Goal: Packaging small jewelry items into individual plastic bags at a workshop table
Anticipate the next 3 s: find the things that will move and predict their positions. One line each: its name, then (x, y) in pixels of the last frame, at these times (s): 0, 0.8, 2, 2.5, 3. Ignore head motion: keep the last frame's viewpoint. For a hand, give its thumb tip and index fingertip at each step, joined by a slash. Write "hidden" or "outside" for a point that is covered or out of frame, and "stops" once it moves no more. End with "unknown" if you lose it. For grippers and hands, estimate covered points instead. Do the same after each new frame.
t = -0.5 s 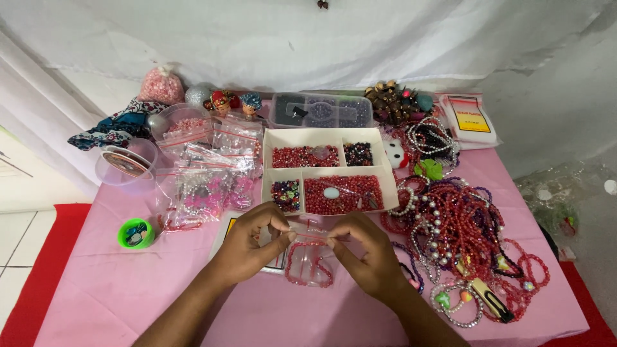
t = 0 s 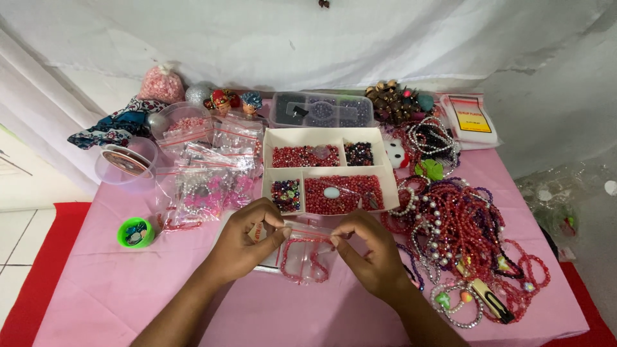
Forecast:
small clear zip bag with red bead bracelet: (307, 254) (294, 236) (189, 188) (207, 181) (207, 181)
left hand: (288, 229)/(281, 231) (266, 213)/(258, 219) (227, 191)/(206, 164) (259, 201)/(254, 170) (307, 248)/(310, 232)
right hand: (334, 237)/(333, 238) (350, 227)/(346, 228) (361, 220)/(354, 212) unknown

